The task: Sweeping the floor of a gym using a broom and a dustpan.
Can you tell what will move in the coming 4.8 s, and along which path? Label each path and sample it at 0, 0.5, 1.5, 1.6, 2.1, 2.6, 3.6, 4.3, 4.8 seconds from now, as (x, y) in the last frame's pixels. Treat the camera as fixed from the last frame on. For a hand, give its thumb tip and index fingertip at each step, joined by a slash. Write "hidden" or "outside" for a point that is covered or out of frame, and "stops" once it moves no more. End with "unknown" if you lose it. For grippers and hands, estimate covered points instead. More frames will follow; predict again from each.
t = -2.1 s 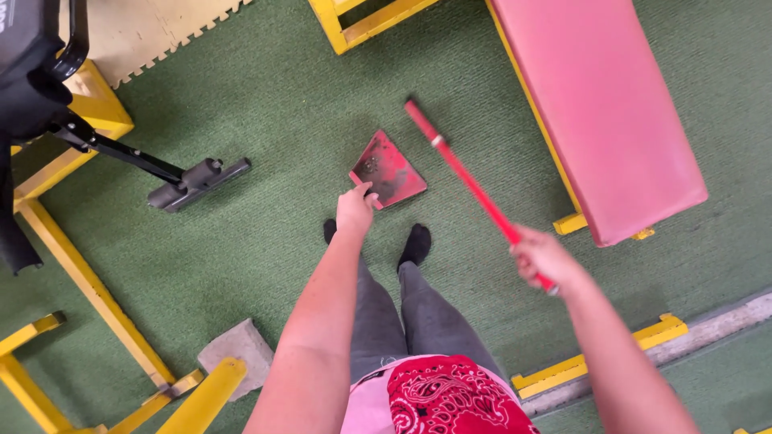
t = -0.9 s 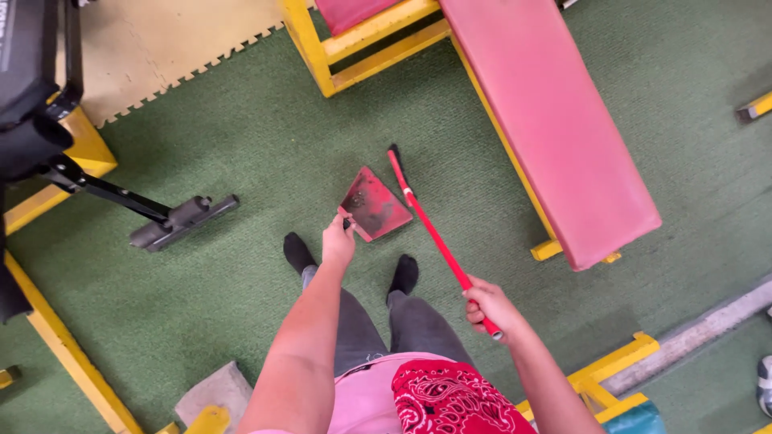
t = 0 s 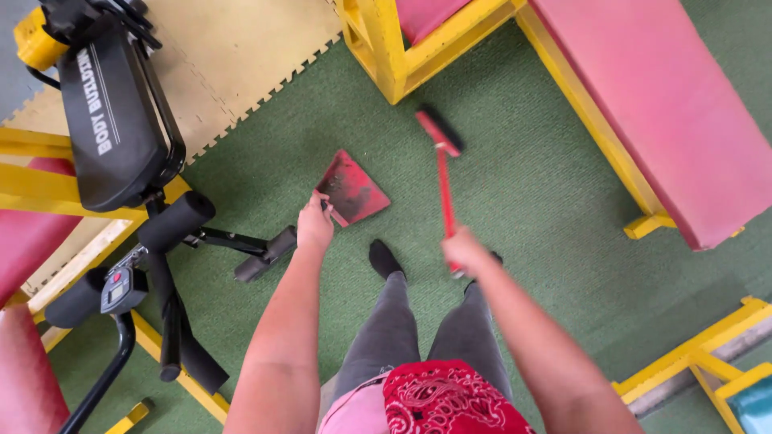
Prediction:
red broom: (444, 183) (400, 202) (478, 168) (504, 141) (579, 46) (550, 88) (580, 69) (579, 62) (539, 99)
red long-handled dustpan: (349, 190) (329, 184) (379, 167) (400, 152) (482, 78) (499, 53) (492, 64) stops
left hand: (329, 206)/(325, 198) (313, 208)/(310, 199) (341, 186)/(339, 179) (360, 175)/(359, 167) (450, 114)/(446, 105) (492, 93)/(489, 72) (482, 92)/(479, 87) stops
right hand: (447, 243)/(443, 234) (450, 271)/(442, 243) (513, 221)/(506, 198) (530, 198)/(519, 183) (574, 95)/(571, 90) (578, 144)/(567, 123) (611, 129)/(603, 111) (620, 121)/(608, 102) (579, 149)/(568, 131)

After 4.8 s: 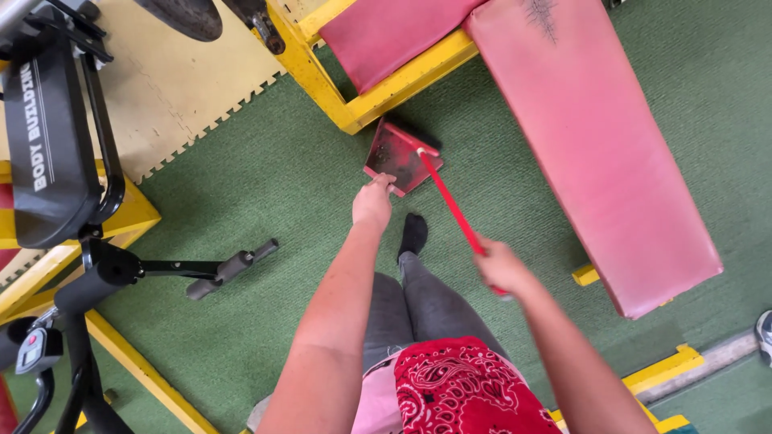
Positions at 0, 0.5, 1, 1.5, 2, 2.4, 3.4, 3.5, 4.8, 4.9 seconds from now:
red broom: (449, 199) (470, 164) (494, 170) (454, 208) (426, 205) (440, 246) (391, 341) (392, 336) (393, 284) (395, 306)
red long-handled dustpan: (399, 157) (401, 159) (392, 158) (383, 165) (383, 166) (370, 186) (315, 349) (318, 352) (364, 345) (364, 341)
left hand: (390, 187)/(392, 180) (390, 188)/(394, 182) (389, 188)/(392, 183) (383, 196)/(390, 187) (390, 188)/(391, 182) (358, 223)/(362, 214) (317, 370)/(316, 363) (324, 377)/(322, 370) (390, 363)/(378, 360) (387, 363)/(379, 361)
right hand: (475, 259)/(475, 232) (465, 223)/(468, 210) (515, 224)/(509, 202) (498, 265)/(493, 233) (439, 261)/(443, 237) (493, 314)/(489, 277) (453, 383)/(441, 353) (455, 370)/(442, 343) (446, 300)/(434, 286) (446, 325)/(433, 312)

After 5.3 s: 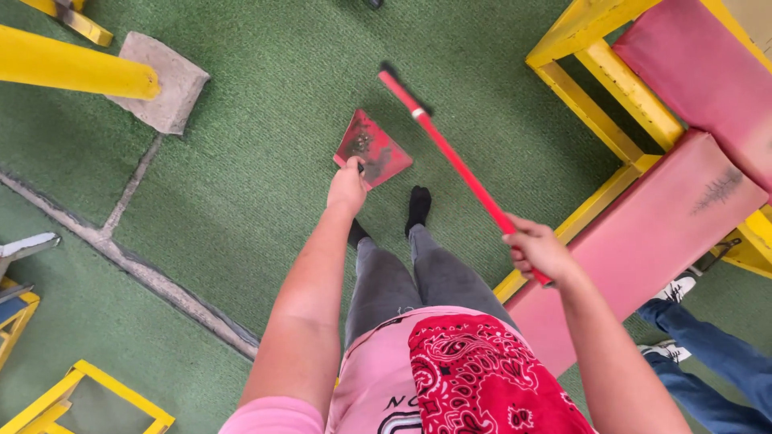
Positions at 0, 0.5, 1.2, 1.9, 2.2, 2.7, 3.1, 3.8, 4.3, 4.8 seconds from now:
red broom: (458, 166) (441, 185) (438, 212) (410, 245) (347, 251) (265, 289) (282, 265) (312, 335) (280, 405) outside
red long-handled dustpan: (372, 149) (371, 150) (330, 192) (278, 224) (265, 223) (272, 236) (237, 272) (229, 367) (275, 413) outside
left hand: (362, 172)/(360, 163) (352, 185)/(353, 171) (307, 224)/(309, 213) (265, 253)/(264, 241) (269, 257)/(263, 250) (254, 275)/(254, 276) (260, 352)/(264, 342) (303, 414)/(302, 398) outside outside
right hand: (504, 241)/(499, 214) (454, 248)/(449, 233) (435, 257)/(435, 249) (426, 297)/(427, 291) (355, 306)/(354, 299) (325, 355)/(320, 312) (341, 280)/(339, 275) (323, 313)/(331, 322) (292, 389)/(297, 392) outside

